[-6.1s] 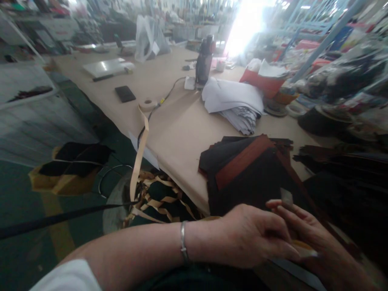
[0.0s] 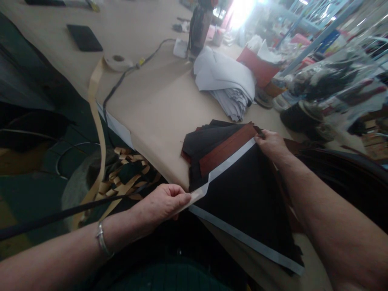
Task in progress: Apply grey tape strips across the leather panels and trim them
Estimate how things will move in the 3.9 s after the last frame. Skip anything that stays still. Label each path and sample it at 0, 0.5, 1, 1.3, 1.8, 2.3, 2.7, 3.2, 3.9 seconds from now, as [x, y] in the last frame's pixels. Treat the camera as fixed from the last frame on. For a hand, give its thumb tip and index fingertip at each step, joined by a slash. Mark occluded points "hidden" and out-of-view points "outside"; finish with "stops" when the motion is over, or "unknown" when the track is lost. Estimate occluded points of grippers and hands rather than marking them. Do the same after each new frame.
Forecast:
yellow-handled cutting blade: [259, 132] [260, 131] [260, 132] [260, 132] [206, 168] [194, 175] [197, 174] [197, 197] [192, 192]
grey tape with tan paper backing: [199, 193] [190, 195] [188, 195] [188, 195] [187, 194] [185, 195] [185, 198] [185, 196] hidden
left hand: [197, 196]/[186, 208] [190, 200]/[178, 210] [189, 196]/[176, 207] [190, 195]/[176, 207] [190, 195]/[179, 206] [186, 196]/[175, 208] [182, 205]/[167, 218] [192, 194]/[185, 206] [190, 200]/[184, 211]
right hand: [255, 137]/[256, 137] [256, 137]/[256, 137] [256, 137]/[255, 137] [256, 138]/[255, 137] [208, 173]/[208, 177] [195, 186]/[197, 180] [200, 176]/[199, 174] [196, 197]/[190, 185] [196, 199]/[187, 190]

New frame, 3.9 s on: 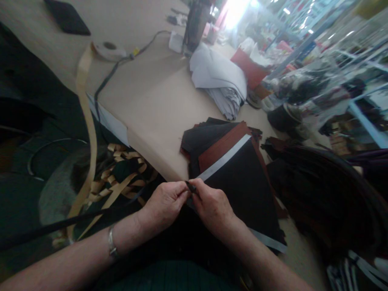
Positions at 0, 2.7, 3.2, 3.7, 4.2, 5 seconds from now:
yellow-handled cutting blade: [191, 188] outside [249, 201] [249, 198] hidden hidden
grey tape with tan paper backing: hidden [207, 165] [211, 171] [222, 176] [205, 166] [204, 166]
black leather panel: [244, 190] outside stops
reddish-brown leather panel: [221, 146] [221, 146] [246, 161] [246, 159] [230, 166] [228, 168]
left hand: [191, 194]/[185, 206] [208, 172]/[200, 168] [214, 173]/[202, 175] [222, 176]/[215, 183] [203, 167]/[200, 173] [202, 167]/[200, 173]
right hand: [195, 193]/[186, 186] outside [254, 199]/[251, 192] [261, 200]/[251, 187] [232, 142]/[221, 130] [226, 137]/[219, 132]

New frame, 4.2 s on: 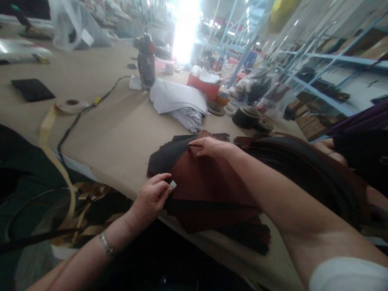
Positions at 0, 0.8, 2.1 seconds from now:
reddish-brown leather panel: [206, 176] [205, 179] [238, 100]
left hand: [170, 187]/[170, 193] [170, 187]/[171, 193] [167, 191]/[165, 200]
right hand: [200, 154]/[188, 146] [194, 151]/[188, 148] [266, 130]/[257, 131]

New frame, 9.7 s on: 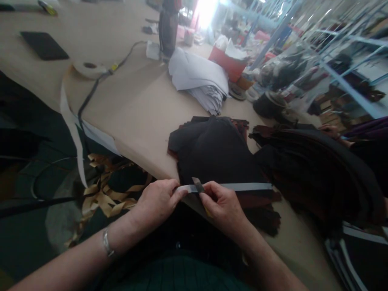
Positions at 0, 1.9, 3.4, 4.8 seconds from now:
yellow-handled cutting blade: [199, 188] [183, 202] [138, 190] [90, 137]
grey tape with tan paper backing: [187, 189] [152, 206] [123, 215] outside
left hand: [187, 188]/[179, 197] [145, 212]/[151, 215] [111, 223]/[111, 232] outside
right hand: [202, 193]/[199, 197] [182, 204]/[176, 213] [138, 196]/[155, 202] [50, 161]/[67, 151]

